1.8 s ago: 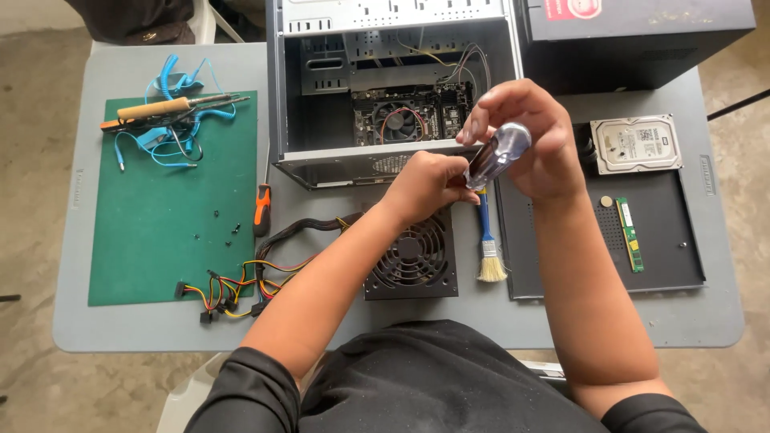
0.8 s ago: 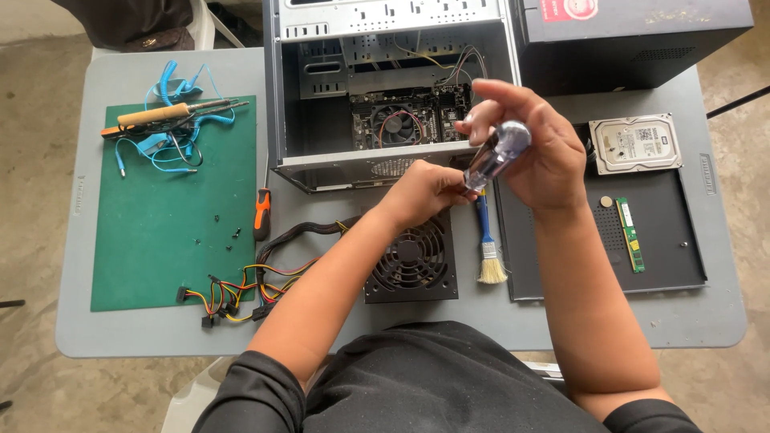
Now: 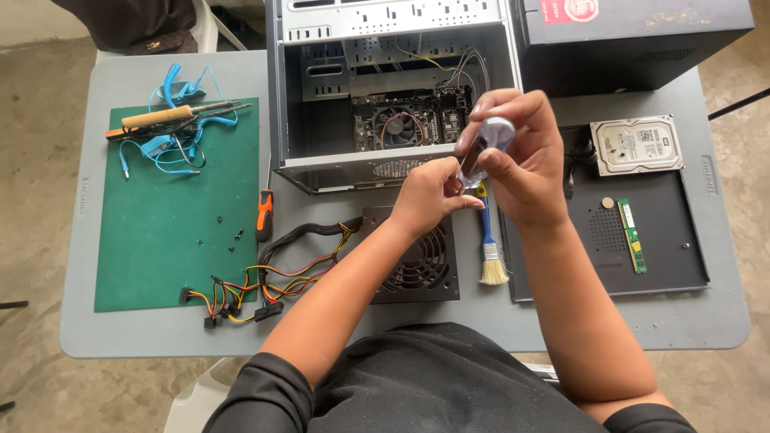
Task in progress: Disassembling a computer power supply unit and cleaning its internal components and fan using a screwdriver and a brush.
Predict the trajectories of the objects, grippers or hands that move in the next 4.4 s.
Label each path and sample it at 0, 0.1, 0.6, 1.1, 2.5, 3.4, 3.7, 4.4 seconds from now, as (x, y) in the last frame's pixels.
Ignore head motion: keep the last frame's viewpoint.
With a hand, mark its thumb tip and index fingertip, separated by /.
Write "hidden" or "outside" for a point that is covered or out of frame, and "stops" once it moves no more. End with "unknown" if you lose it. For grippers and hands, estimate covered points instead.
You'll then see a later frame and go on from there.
screwdriver with clear purple handle: (475, 165) (468, 165) (495, 159) (495, 160) (498, 166) (530, 180) (541, 167) (516, 171)
black power supply unit with fan grille: (410, 253) (410, 253) (410, 253) (410, 253) (414, 252) (423, 258) (423, 256) (430, 256)
left hand: (480, 206)/(457, 188) (472, 206)/(453, 184) (361, 261)/(359, 255) (364, 256)/(368, 259) (370, 235)/(386, 238) (384, 227)/(397, 244) (382, 228)/(397, 244) (395, 233)/(405, 239)
right hand: (488, 155)/(496, 112) (503, 143)/(467, 116) (548, 127)/(509, 97) (547, 129)/(511, 101) (563, 135)/(514, 107) (633, 169)/(583, 109) (661, 121)/(590, 116) (608, 130)/(541, 123)

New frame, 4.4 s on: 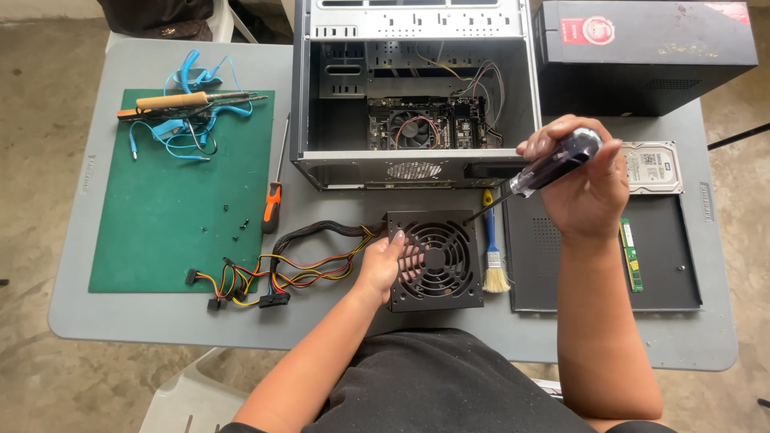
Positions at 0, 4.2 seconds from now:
right hand: (625, 144)/(559, 134) (576, 164)/(554, 138)

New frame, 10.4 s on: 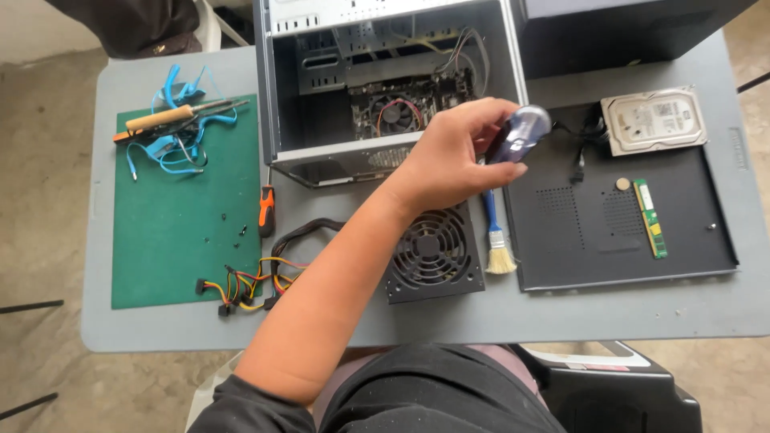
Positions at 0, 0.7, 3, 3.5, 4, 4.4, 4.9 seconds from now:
screwdriver with clear purple handle: (503, 150) (488, 181) (504, 158) (496, 163) (484, 167) (497, 173) (513, 169)
left hand: (522, 174)/(529, 122) (456, 223)/(456, 162) unknown

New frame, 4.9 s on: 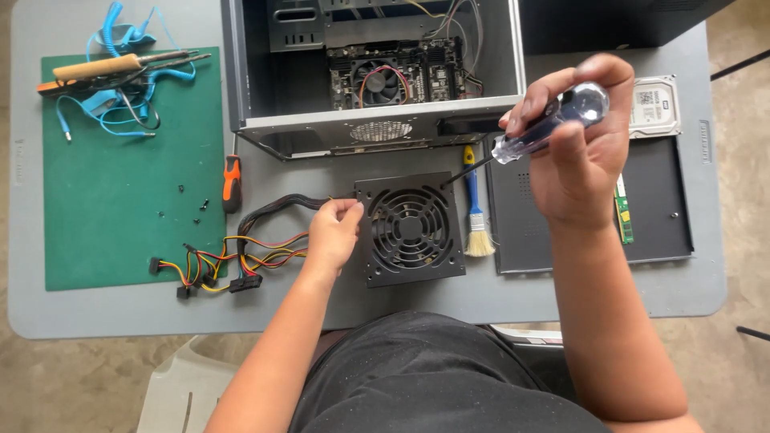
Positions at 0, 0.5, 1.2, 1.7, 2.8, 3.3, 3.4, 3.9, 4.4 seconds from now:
screwdriver with clear purple handle: (517, 143) (523, 144) (508, 139) (530, 134) (516, 149) (538, 167) (566, 179) (467, 268) (492, 267)
left hand: (358, 205)/(358, 205) (374, 199)/(386, 209) (365, 195)/(385, 210) (377, 199)/(387, 209) (373, 195)/(378, 206) (435, 202)/(384, 157) (424, 206)/(379, 163) (383, 185)/(376, 179) (446, 263)/(435, 198)
right hand: (569, 130)/(581, 82) (559, 122)/(588, 88) (593, 99)/(535, 82) (662, 92)/(579, 61) (595, 137)/(583, 96) (601, 161)/(575, 128) (676, 178)/(637, 140) (451, 281)/(453, 280) (464, 249)/(463, 238)

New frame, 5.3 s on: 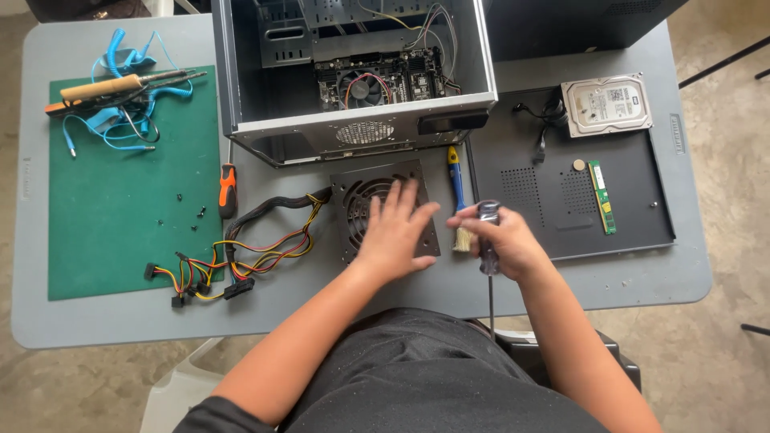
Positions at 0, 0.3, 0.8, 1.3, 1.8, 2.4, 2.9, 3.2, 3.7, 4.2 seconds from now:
screwdriver with clear purple handle: (490, 259) (548, 233) (538, 229) (540, 230) (523, 241) (499, 241) (495, 252) (505, 259) (502, 254) (508, 261)
left hand: (429, 261)/(434, 206) (351, 255)/(336, 244) (345, 251)/(334, 240) (348, 252)/(338, 241) (342, 230)/(327, 221) (347, 216)/(353, 234) stops
right hand: (459, 224)/(460, 217) (626, 189)/(599, 214) (616, 184)/(592, 209) (620, 190)/(595, 214) (595, 215)/(575, 225) (564, 248)/(554, 189) (574, 269)/(555, 226) (553, 276)/(541, 243) (545, 269)/(540, 264) (546, 286)/(544, 276)

